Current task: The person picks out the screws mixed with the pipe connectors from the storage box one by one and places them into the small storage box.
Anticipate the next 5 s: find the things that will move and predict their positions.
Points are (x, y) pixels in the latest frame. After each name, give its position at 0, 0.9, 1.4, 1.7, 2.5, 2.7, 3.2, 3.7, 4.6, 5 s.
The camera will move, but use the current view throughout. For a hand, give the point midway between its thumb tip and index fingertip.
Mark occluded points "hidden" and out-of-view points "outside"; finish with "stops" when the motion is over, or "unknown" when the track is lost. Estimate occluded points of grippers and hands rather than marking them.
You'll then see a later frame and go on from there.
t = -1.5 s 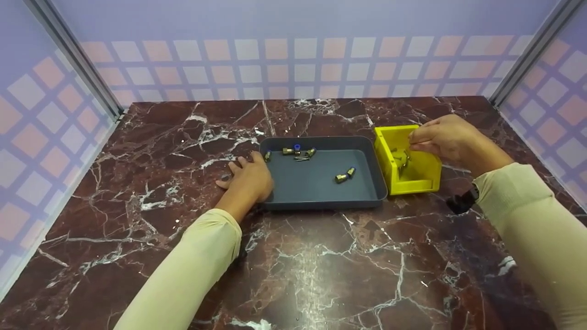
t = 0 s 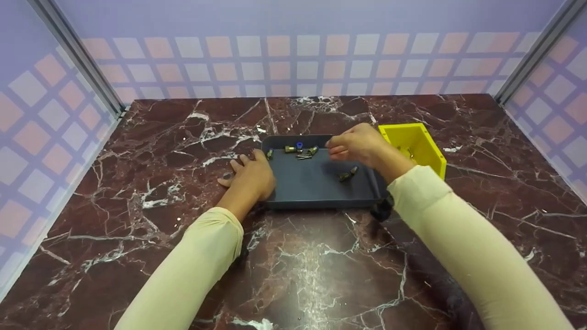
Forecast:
small metal screw: (303, 154) (303, 154) (303, 154) (303, 158) (311, 155) (318, 152) (344, 138) (390, 127) (416, 136) (417, 136)
right hand: (324, 143) (309, 145) (309, 150) (309, 154) (311, 155) (318, 153) (342, 140) (388, 128) (412, 135) (412, 135)

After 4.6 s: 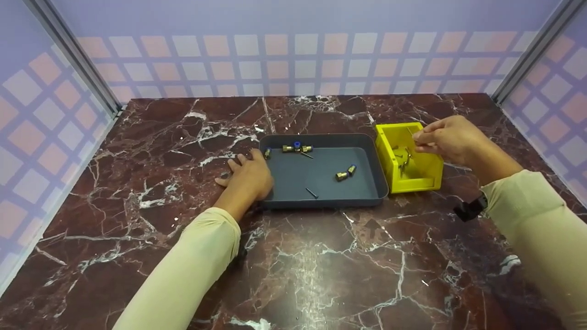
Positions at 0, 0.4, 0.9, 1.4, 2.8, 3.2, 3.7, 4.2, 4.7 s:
small metal screw: (306, 155) (306, 155) (306, 155) (306, 155) (308, 158) (313, 155) (347, 132) (400, 123) (413, 133)
right hand: (409, 134) (410, 134) (387, 133) (336, 142) (311, 160) (317, 158) (347, 136) (398, 130) (410, 136)

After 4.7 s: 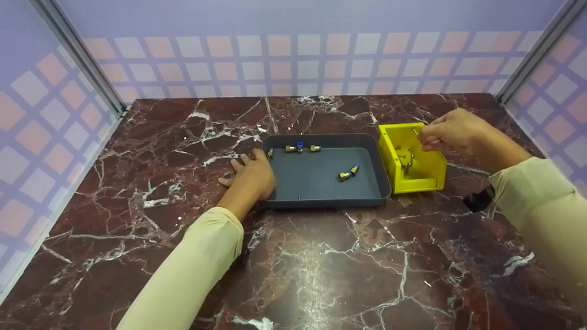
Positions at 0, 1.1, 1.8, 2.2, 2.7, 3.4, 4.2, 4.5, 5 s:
small metal screw: (299, 196) (299, 196) (299, 196) (300, 195) (301, 193) (320, 170) (398, 135) (408, 136) (408, 137)
right hand: (413, 136) (402, 136) (319, 161) (299, 193) (305, 189) (318, 172) (393, 137) (401, 136) (401, 138)

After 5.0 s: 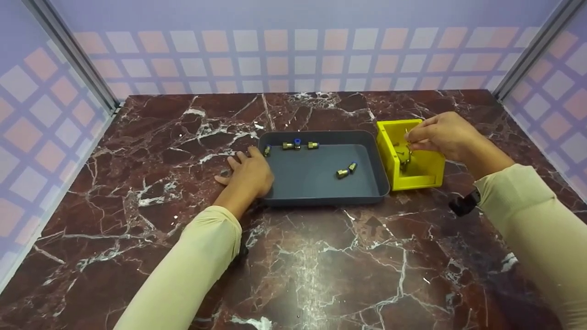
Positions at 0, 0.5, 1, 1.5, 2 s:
right hand: (400, 134) (399, 135) (399, 135) (399, 133) (413, 121)

